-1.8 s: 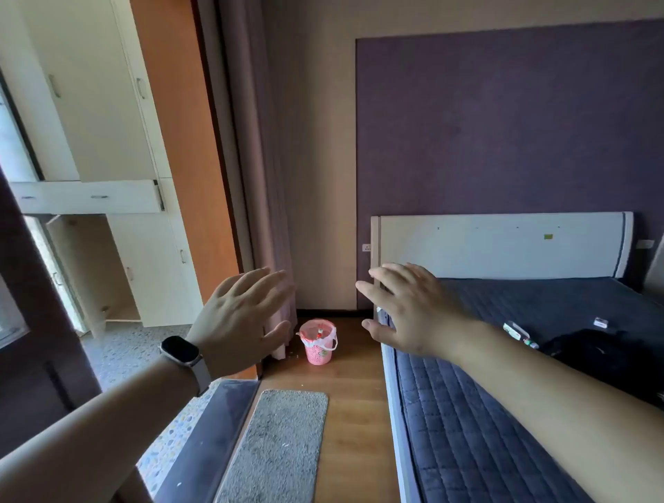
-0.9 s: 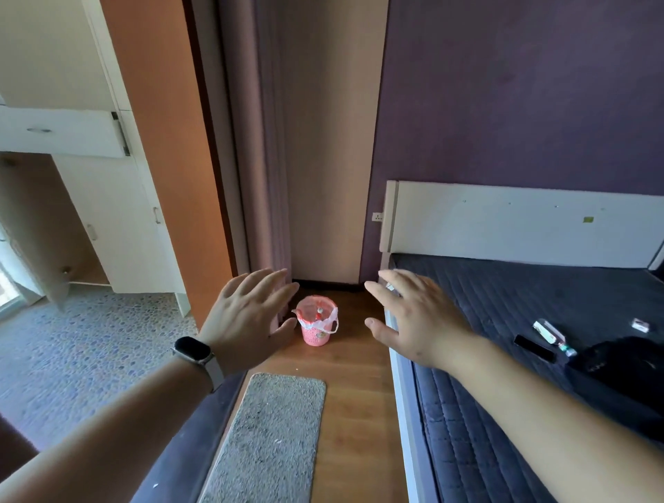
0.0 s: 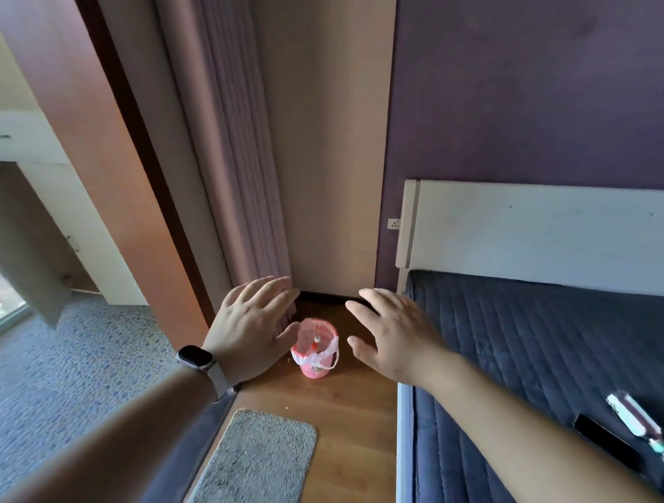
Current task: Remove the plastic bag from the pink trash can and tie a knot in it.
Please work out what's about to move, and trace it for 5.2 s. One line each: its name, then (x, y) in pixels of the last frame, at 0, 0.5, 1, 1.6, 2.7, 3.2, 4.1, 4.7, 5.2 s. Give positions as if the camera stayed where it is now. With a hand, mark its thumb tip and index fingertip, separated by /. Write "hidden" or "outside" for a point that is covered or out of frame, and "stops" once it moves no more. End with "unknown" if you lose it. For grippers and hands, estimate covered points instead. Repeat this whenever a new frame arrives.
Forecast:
left hand: (297, 325)/(294, 293) (325, 257)/(321, 242) (311, 214)/(309, 206) (299, 217)/(290, 211) (329, 320)/(318, 320) (356, 323)/(344, 322) (326, 354)/(320, 363) (319, 354)/(323, 360) (320, 347)/(321, 350)
right hand: (353, 336)/(355, 307) (361, 266)/(362, 251) (340, 216)/(342, 207) (314, 208)/(308, 206) (333, 303)/(324, 304) (356, 305)/(344, 303) (317, 323)/(309, 319) (321, 321)/(323, 319) (324, 332)/(319, 332)

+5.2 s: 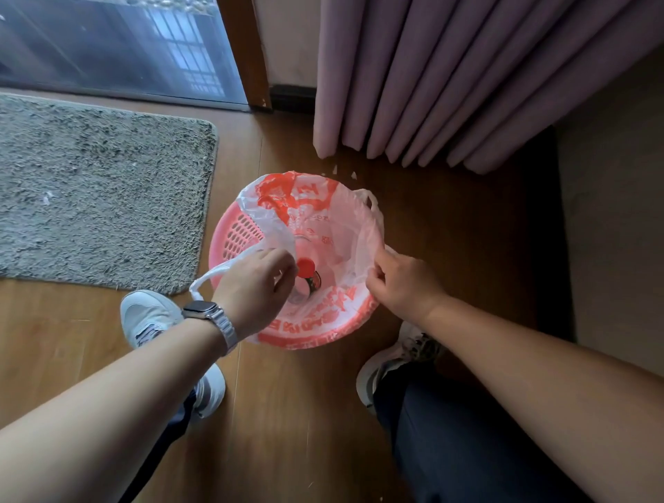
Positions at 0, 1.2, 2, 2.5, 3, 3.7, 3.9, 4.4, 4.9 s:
white plastic bag with red print: (314, 255) (299, 260) (305, 290) (307, 289) (291, 287) (295, 333) (298, 357) (287, 383) (283, 384)
pink perforated trash can: (295, 261) (292, 269) (299, 296) (294, 298) (285, 301) (276, 363) stops
left hand: (292, 268)/(287, 274) (238, 262)/(204, 289) (257, 278)/(215, 296) (277, 305)/(256, 303) (249, 307)/(241, 296) (214, 418)/(176, 437) (226, 448)/(182, 472) (232, 374)/(206, 401) (248, 294)/(245, 293)
right hand: (371, 268)/(376, 252) (372, 298)/(384, 302) (366, 265)/(405, 236) (376, 256)/(388, 271) (335, 244)/(360, 261) (369, 401)/(380, 413) (375, 425)/(381, 431) (312, 374)/(332, 395) (308, 334)/(318, 341)

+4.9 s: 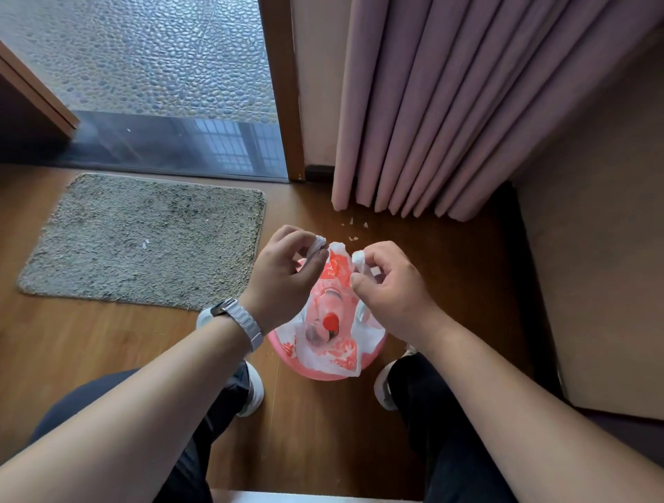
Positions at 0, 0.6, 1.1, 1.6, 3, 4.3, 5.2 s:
white plastic bag with red print: (332, 319) (315, 293) (330, 288) (326, 288) (328, 288) (336, 286) (321, 292)
left hand: (326, 250)/(323, 253) (317, 221)/(320, 229) (338, 227)/(331, 215) (342, 222)/(342, 224) (332, 222)/(339, 229) (340, 229)/(334, 235) (322, 227)/(314, 229)
right hand: (350, 269)/(354, 275) (330, 227)/(323, 225) (336, 226)/(329, 220) (334, 231)/(326, 219) (336, 226)/(337, 228) (362, 205)/(364, 209) (323, 246)/(317, 244)

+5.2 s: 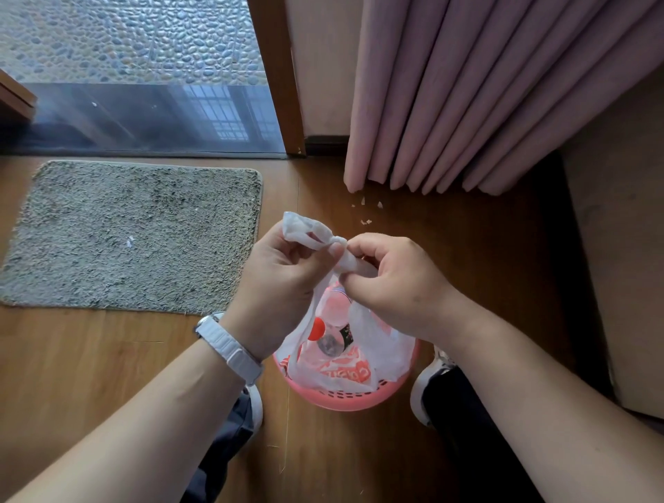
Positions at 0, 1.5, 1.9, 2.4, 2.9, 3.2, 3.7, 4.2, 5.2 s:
white plastic bag with red print: (342, 340) (355, 336) (354, 321) (344, 319) (352, 314) (346, 310) (342, 316) (350, 317) (347, 319)
left hand: (338, 246)/(326, 245) (340, 249)/(352, 255) (315, 220)/(324, 237) (302, 213)/(308, 227) (292, 235)/(277, 261) (257, 233)/(247, 254) (323, 220)/(318, 233) (338, 235)/(351, 241) (341, 234)/(340, 242)
right hand: (341, 273)/(331, 270) (350, 257)/(336, 263) (362, 234)/(346, 239) (389, 219)/(380, 229) (394, 240)/(398, 263) (425, 232)/(431, 256) (350, 245)/(348, 255) (346, 245)/(338, 240) (343, 255)/(338, 258)

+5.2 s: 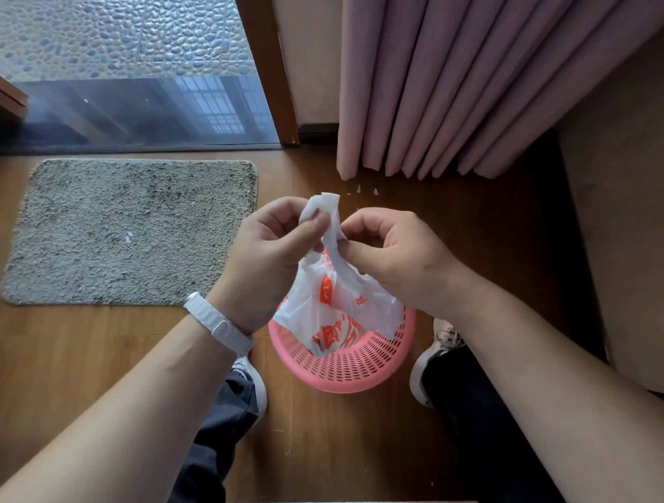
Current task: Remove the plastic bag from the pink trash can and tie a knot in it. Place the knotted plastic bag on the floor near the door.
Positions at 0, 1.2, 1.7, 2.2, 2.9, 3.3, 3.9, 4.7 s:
white plastic bag with red print: (336, 301) (325, 304) (325, 222) hidden hidden hidden hidden hidden
left hand: (327, 218)/(327, 226) (327, 199)/(327, 216) (345, 90)/(343, 103) unknown
right hand: (331, 239)/(326, 242) (322, 258)/(317, 237) (321, 200)/(323, 167) unknown

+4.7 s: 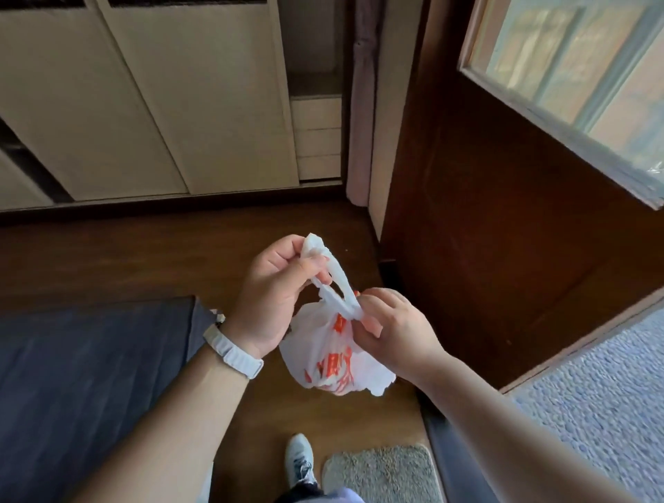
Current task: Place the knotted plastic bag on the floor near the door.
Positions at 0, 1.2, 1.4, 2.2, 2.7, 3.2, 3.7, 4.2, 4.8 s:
white plastic bag with red print: (334, 348) (238, 125) (228, 113) (130, 85) (102, 78) (33, 82) outside outside outside
left hand: (322, 257)/(328, 266) (222, 66)/(224, 73) (207, 59)/(208, 69) (96, 41)/(99, 53) (76, 43)/(79, 50) outside/(1, 49) outside outside outside
right hand: (350, 328)/(353, 308) (250, 130)/(251, 121) (239, 120)/(240, 112) (141, 84)/(142, 82) (107, 79)/(110, 83) (38, 86)/(40, 88) outside outside outside

